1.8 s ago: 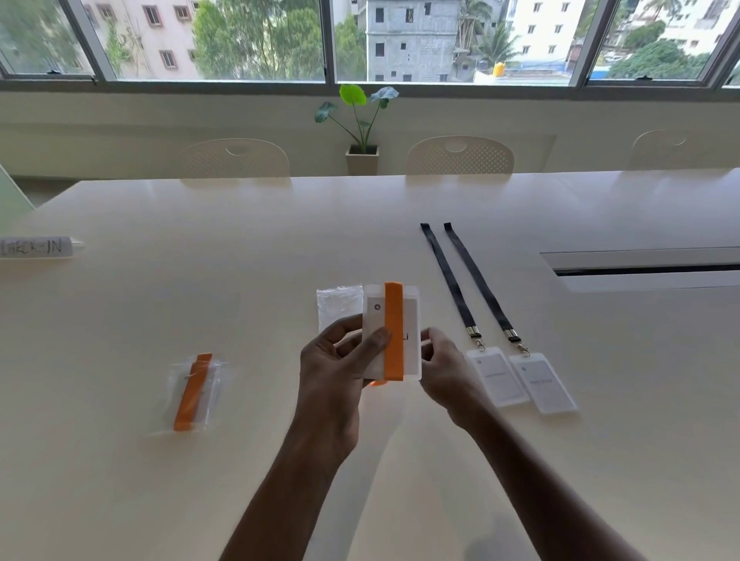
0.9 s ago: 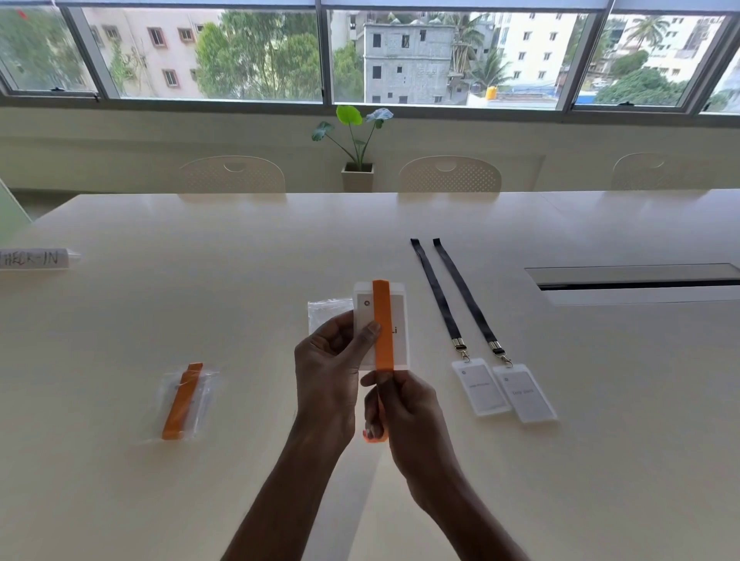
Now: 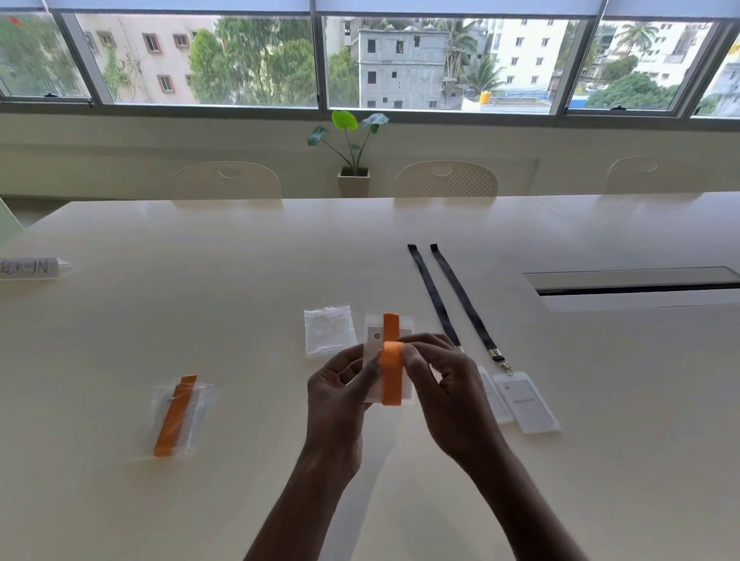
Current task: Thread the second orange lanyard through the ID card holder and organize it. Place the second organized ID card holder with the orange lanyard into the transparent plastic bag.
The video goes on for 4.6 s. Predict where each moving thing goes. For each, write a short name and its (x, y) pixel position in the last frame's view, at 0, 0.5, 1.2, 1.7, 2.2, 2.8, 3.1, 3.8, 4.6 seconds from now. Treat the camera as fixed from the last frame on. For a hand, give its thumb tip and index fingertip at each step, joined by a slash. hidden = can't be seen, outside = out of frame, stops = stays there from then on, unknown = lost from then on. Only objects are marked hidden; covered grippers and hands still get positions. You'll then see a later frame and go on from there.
ID card holder with orange lanyard: (390, 359) (402, 372) (399, 439) (399, 453) (401, 458) (398, 466) stops
transparent zip bag: (330, 330) (330, 330) (330, 330) (330, 330) (330, 330) (330, 330) (325, 321) (319, 316) (327, 362)
left hand: (383, 362)/(378, 348) (388, 377)/(387, 362) (400, 440)/(386, 424) (400, 450)/(378, 413) (367, 418)/(354, 397) (330, 347)/(318, 329) (330, 336)/(323, 326) (324, 335)/(320, 323) (311, 363)/(317, 361)
right hand: (403, 346)/(385, 358) (402, 337)/(395, 324) (394, 394)/(394, 382) (392, 408)/(401, 396) (385, 396)/(399, 381) (360, 339)/(370, 336) (346, 323)/(358, 322) (339, 324)/(341, 325) (358, 384)/(353, 376)

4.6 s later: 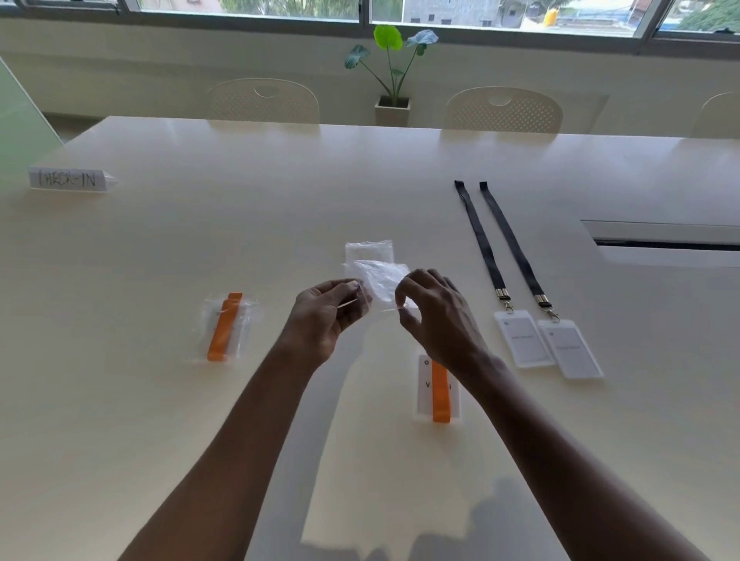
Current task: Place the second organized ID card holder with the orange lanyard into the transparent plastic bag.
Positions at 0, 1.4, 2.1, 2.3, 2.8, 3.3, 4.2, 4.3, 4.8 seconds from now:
ID card holder with orange lanyard: (438, 387) (438, 387) (438, 387) (438, 387) (438, 387) (438, 387) (440, 333) (445, 312) (411, 309)
transparent zip bag: (380, 285) (392, 326) (400, 327) (407, 328) (417, 333) (390, 318) (375, 311) stops
left hand: (357, 289)/(363, 288) (404, 340)/(401, 340) (401, 335)/(403, 334) (393, 335)/(398, 329) (398, 343)/(403, 333) (369, 318)/(374, 304) (358, 306)/(361, 295) (359, 306)/(361, 295) (376, 299)/(369, 290)
right hand: (403, 313)/(399, 305) (406, 349)/(406, 351) (426, 338)/(434, 341) (432, 335)/(438, 332) (431, 344)/(439, 341) (451, 313)/(458, 311) (449, 318)/(456, 311) (455, 305)/(463, 298) (411, 315)/(435, 318)

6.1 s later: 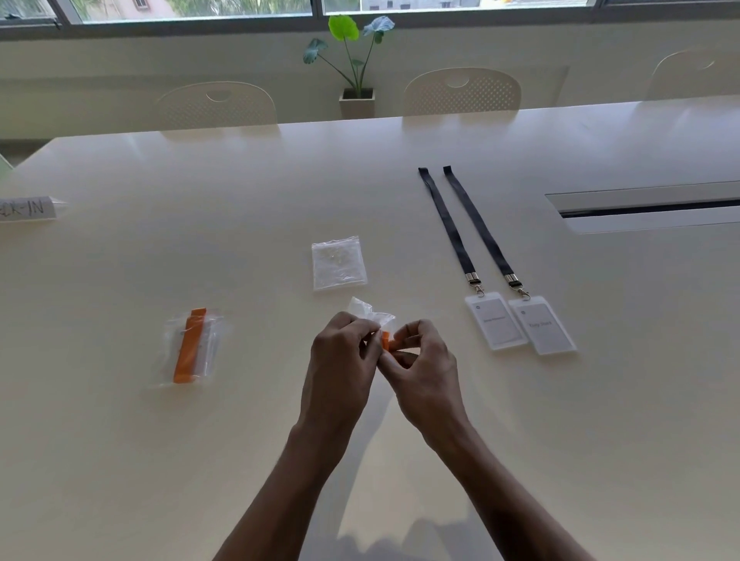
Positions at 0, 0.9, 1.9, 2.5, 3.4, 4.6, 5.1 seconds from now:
ID card holder with orange lanyard: (383, 340) (359, 344) (400, 374) (395, 375) (279, 383) (236, 342) (237, 342)
transparent zip bag: (371, 324) (360, 339) (395, 375) (391, 375) (288, 383) (237, 343) (236, 343)
left hand: (378, 332)/(380, 326) (347, 302)/(346, 302) (366, 345)/(371, 336) (364, 344)/(350, 329) (248, 344)/(249, 341) (211, 297)/(210, 294) (284, 315)/(277, 300)
right hand: (375, 344)/(394, 341) (379, 350)/(378, 346) (426, 333)/(428, 325) (425, 334)/(431, 325) (318, 338)/(317, 345) (272, 312)/(281, 309) (334, 322)/(333, 324)

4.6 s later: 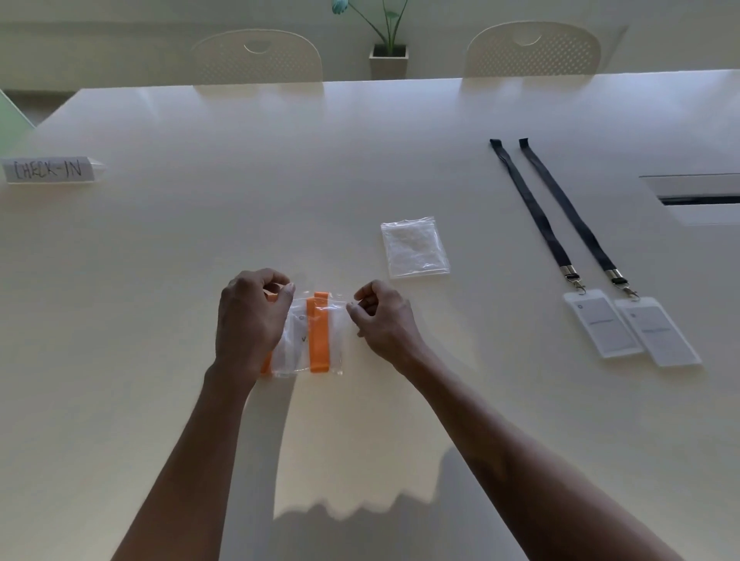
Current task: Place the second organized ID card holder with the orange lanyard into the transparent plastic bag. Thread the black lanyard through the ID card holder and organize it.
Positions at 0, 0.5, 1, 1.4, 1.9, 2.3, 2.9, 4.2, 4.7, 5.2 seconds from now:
ID card holder with black lanyard: (602, 324) (602, 324) (602, 324) (608, 320) (587, 341) (587, 349) (555, 340) (524, 317) (536, 306) (567, 341)
left hand: (289, 283)/(286, 279) (374, 308)/(365, 290) (550, 331)/(536, 307) (585, 329)/(574, 299) (565, 319)/(565, 295) (577, 330)/(561, 316) (555, 345)/(556, 334) (510, 323)/(501, 315) (511, 309)/(500, 302) (554, 342)/(541, 337)
right hand: (352, 302)/(359, 297) (429, 318)/(427, 320) (590, 330)/(591, 311) (612, 346)/(606, 325) (583, 369)/(581, 348) (595, 351)/(604, 344) (565, 329)/(557, 302) (530, 378)/(508, 393) (561, 380)/(537, 373) (592, 322)/(581, 300)

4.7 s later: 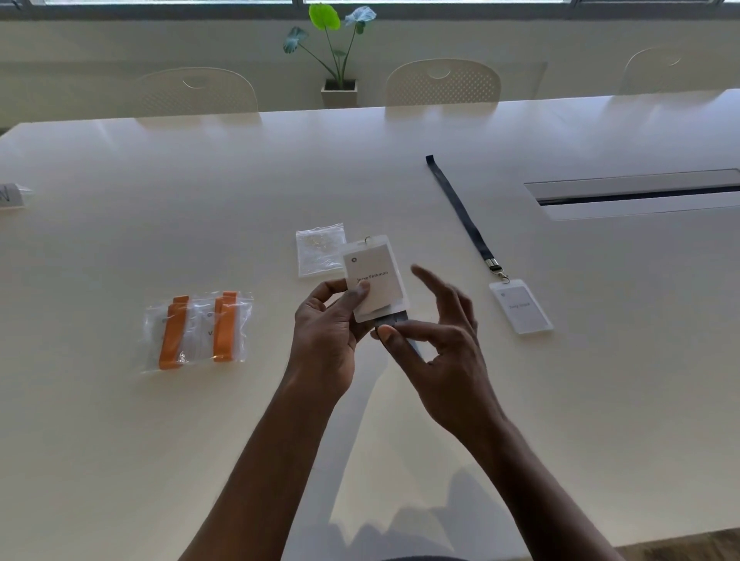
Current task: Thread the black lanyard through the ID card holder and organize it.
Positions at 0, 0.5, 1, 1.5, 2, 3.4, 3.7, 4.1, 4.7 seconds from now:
ID card holder with black lanyard: (375, 279) (402, 306) (414, 318) (418, 325) (409, 309) (380, 290) (379, 292) (373, 298) (405, 323)
left hand: (363, 285)/(357, 281) (394, 308)/(390, 307) (404, 324)/(398, 321) (408, 329)/(407, 322) (401, 319)/(398, 302) (371, 298)/(364, 291) (370, 300)/(363, 293) (366, 304)/(360, 302) (398, 327)/(395, 325)
right hand: (382, 332)/(373, 331) (415, 287)/(403, 269) (430, 241)/(425, 222) (439, 245)/(433, 231) (403, 313)/(392, 308) (384, 336)/(374, 362) (387, 342)/(374, 372) (381, 347)/(383, 379) (412, 301)/(401, 294)

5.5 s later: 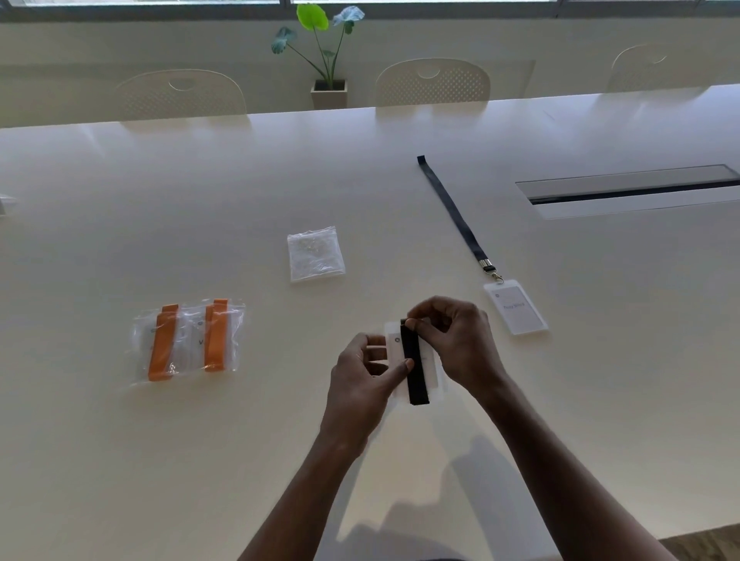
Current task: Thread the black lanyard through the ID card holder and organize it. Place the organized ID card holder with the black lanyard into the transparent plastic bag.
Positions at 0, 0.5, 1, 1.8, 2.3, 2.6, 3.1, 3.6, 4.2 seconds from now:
ID card holder with black lanyard: (414, 362) (426, 394) (426, 398) (426, 400) (426, 400) (426, 400) (426, 400) (426, 400) hidden
transparent zip bag: (316, 253) (316, 253) (316, 253) (316, 253) (314, 251) (314, 251) (318, 236) (332, 266) (347, 317)
left hand: (411, 360)/(396, 343) (412, 367)/(406, 347) (392, 346)/(386, 328) (308, 263)/(298, 247) (309, 260)/(306, 253) (309, 260)/(305, 253) (300, 251)/(296, 240) (301, 257)/(320, 262) (342, 327)/(344, 325)
right hand: (411, 321)/(410, 319) (407, 352)/(410, 350) (411, 349)/(412, 341) (339, 249)/(350, 243) (329, 244)/(340, 238) (329, 248)/(343, 251) (336, 244)/(341, 245) (360, 280)/(358, 277) (349, 347)/(355, 323)

